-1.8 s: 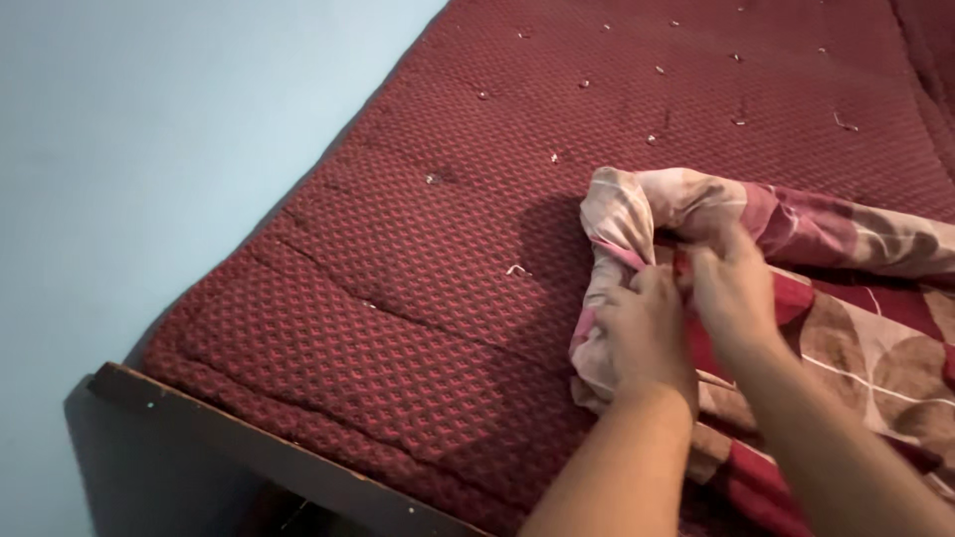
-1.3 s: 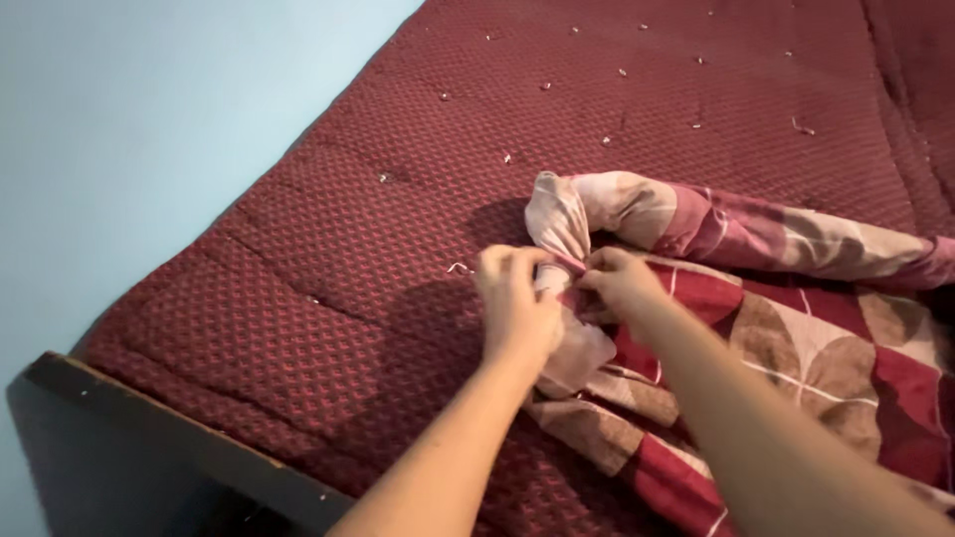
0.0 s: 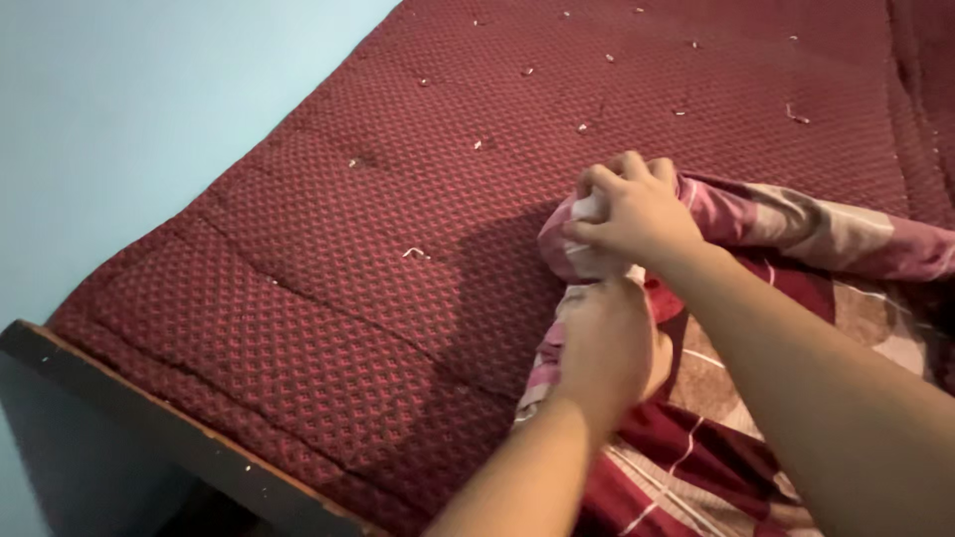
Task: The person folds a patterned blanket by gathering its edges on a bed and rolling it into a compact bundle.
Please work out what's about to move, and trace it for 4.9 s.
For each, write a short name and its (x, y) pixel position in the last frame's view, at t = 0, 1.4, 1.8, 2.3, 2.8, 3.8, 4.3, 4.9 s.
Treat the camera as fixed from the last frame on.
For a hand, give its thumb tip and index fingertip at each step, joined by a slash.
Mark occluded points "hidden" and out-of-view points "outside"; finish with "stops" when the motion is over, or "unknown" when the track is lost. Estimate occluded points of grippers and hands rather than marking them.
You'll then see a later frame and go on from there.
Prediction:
pink and maroon patterned blanket: (739, 358) (846, 395) (811, 410) (812, 428) (853, 440) (856, 425) (859, 427) (885, 436)
left hand: (635, 323)/(622, 302) (706, 348)/(671, 240) (665, 378)/(696, 293) (755, 356)/(743, 247) (844, 410)/(841, 353) (830, 462)/(861, 392) (830, 484)/(816, 355) (804, 453)/(873, 366)
right hand: (574, 233)/(584, 191) (703, 334)/(726, 253) (736, 321)/(691, 233) (790, 356)/(781, 274) (884, 398)/(838, 287) (898, 433)/(847, 355) (865, 433)/(851, 356) (904, 435)/(892, 351)

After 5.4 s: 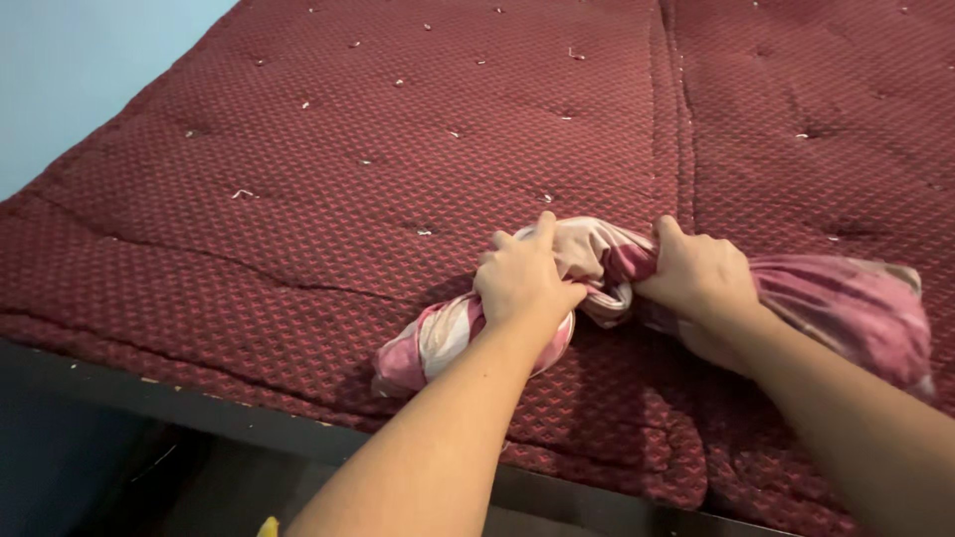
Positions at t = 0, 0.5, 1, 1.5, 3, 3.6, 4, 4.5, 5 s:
pink and maroon patterned blanket: (619, 276) (533, 272) (529, 289) (511, 268) (515, 272) (506, 242) (530, 257) (578, 79) hidden
left hand: (584, 295)/(544, 214) (492, 240)/(429, 222) (487, 257)/(412, 264) (560, 302)/(434, 249) (542, 316)/(445, 262) (542, 287)/(438, 228) (577, 334)/(445, 242) (784, 206)/outside unknown
right hand: (631, 281)/(665, 242) (558, 222)/(565, 195) (548, 249)/(576, 261) (553, 233)/(537, 244) (540, 294)/(600, 285) (540, 266)/(589, 251) (581, 304)/(601, 274) (698, 155)/(697, 128) unknown

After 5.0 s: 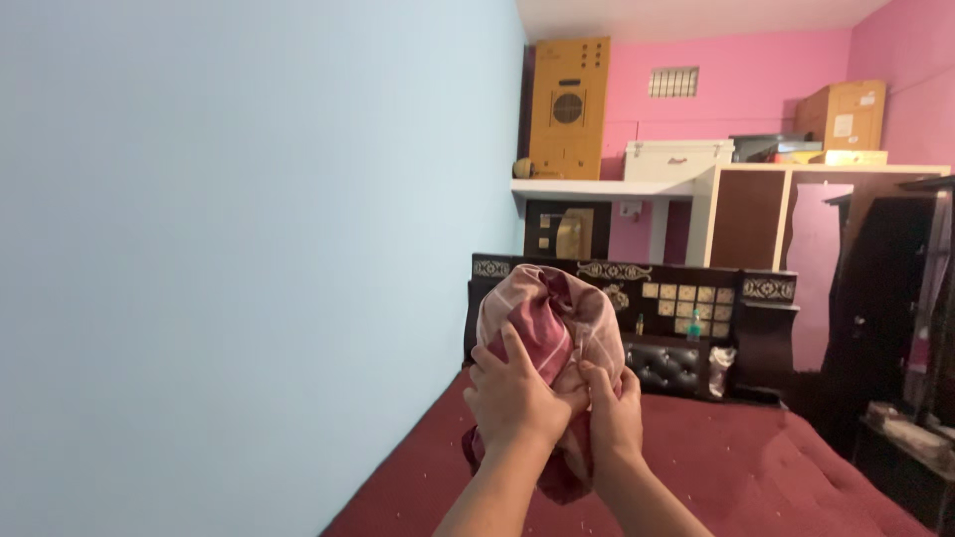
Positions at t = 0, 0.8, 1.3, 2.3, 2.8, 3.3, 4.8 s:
pink and maroon patterned blanket: (548, 358) (498, 291) (481, 284) (444, 314) (400, 344) (358, 375) outside
left hand: (593, 386)/(499, 325) (537, 311)/(449, 253) (517, 302)/(433, 253) (482, 326)/(396, 280) (439, 352)/(344, 309) (402, 387)/(299, 333) outside
right hand: (591, 366)/(608, 363) (530, 286)/(555, 288) (513, 283)/(531, 290) (481, 306)/(498, 317) (438, 330)/(454, 347) (405, 352)/(416, 378) outside

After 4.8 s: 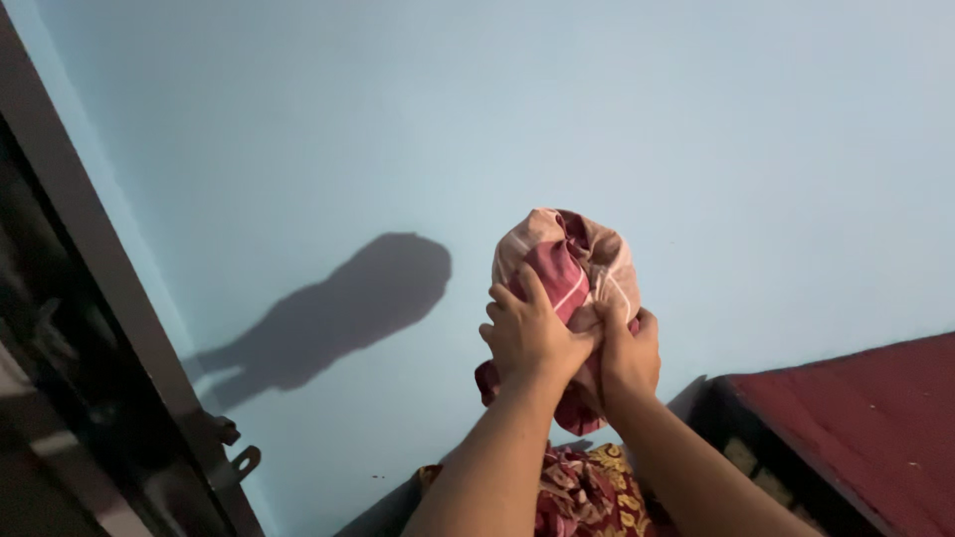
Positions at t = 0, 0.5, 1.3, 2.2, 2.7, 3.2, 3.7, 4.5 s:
pink and maroon patterned blanket: (566, 301) (517, 310) (480, 385) (466, 397) (465, 395) (455, 383) (449, 384) (443, 408)
left hand: (602, 322)/(518, 266) (548, 332)/(477, 285) (502, 390)/(444, 363) (484, 395)/(438, 388) (480, 399)/(437, 392) (469, 383)/(429, 380) (469, 388)/(438, 370) (472, 384)/(458, 368)
right hand: (606, 303)/(632, 311) (555, 318)/(584, 325) (507, 406)/(533, 402) (488, 403)/(510, 393) (481, 400)/(503, 390) (470, 382)/(493, 375) (465, 385)/(486, 369) (476, 385)/(486, 359)

